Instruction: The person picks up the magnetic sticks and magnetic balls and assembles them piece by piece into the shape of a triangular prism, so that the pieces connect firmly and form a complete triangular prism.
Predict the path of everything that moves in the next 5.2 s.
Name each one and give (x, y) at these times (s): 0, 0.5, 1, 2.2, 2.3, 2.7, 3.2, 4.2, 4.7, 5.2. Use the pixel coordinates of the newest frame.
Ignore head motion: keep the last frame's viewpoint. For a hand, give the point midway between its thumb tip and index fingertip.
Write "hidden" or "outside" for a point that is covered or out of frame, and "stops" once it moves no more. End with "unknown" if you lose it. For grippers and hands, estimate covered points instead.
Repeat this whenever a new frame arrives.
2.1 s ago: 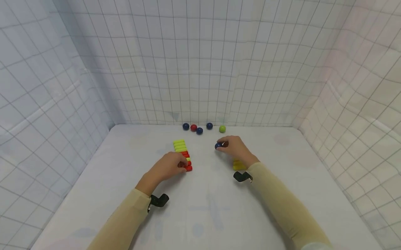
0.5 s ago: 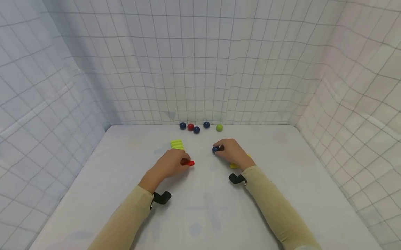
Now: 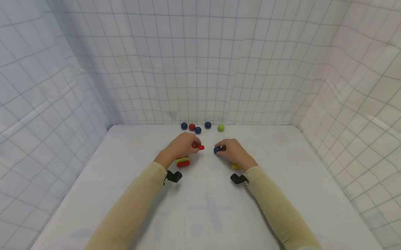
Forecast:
red magnetic stick: (199, 148) (203, 148) (207, 149) stops
left hand: (193, 148) (198, 148) (201, 149) (203, 149) (203, 149) (200, 135) (191, 124) (193, 133) stops

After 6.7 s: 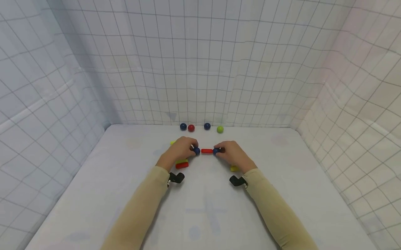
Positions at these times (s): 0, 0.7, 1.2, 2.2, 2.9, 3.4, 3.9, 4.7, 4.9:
dark blue magnetic ball: (197, 151) (198, 151) (198, 147) (202, 142) stops
red magnetic stick: (182, 165) (182, 165) (182, 165) (185, 166) (186, 169) (195, 158) (203, 152) (208, 153) (209, 152)
left hand: (190, 151) (191, 151) (187, 146) (178, 167) (180, 170) (190, 159) (197, 152) (202, 153) (203, 152)

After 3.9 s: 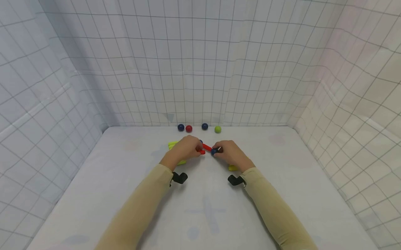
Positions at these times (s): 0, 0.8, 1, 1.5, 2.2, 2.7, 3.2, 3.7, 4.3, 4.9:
left hand: (195, 153) (200, 153) (201, 153) (201, 153) (192, 136) (183, 125) (182, 128) (183, 128) (185, 131) (186, 133)

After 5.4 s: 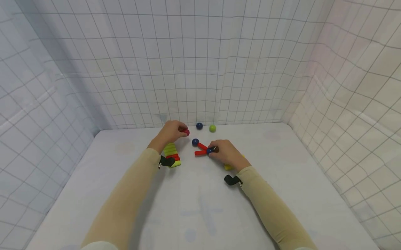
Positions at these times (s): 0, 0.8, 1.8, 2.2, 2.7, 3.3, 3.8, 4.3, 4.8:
red magnetic ball: (187, 133) (186, 146) (191, 153) stops
lime green magnetic stick: (175, 164) (175, 164) (175, 164) (175, 164) (175, 164) (177, 164) (178, 166) (179, 165) (183, 142)
left hand: (181, 133) (180, 146) (186, 153) (185, 152) (171, 152) (171, 165) (172, 167) (172, 165) (178, 143)

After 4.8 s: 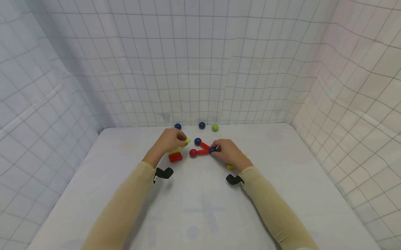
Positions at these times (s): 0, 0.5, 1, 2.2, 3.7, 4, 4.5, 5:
dark blue magnetic ball: (212, 151) (212, 151) (212, 151) (213, 151) (213, 159) stops
red magnetic stick: (202, 152) (202, 152) (202, 152) (202, 152) (203, 161) stops
red magnetic ball: (193, 153) (193, 153) (193, 153) (193, 153) (192, 163) stops
lime green magnetic stick: (187, 142) (192, 140) (195, 143) (197, 148) (197, 154) stops
left hand: (181, 142) (186, 139) (189, 141) (189, 147) (170, 151) (171, 156) (172, 160) (172, 161)
right hand: (205, 151) (205, 152) (205, 151) (205, 151) (206, 161) stops

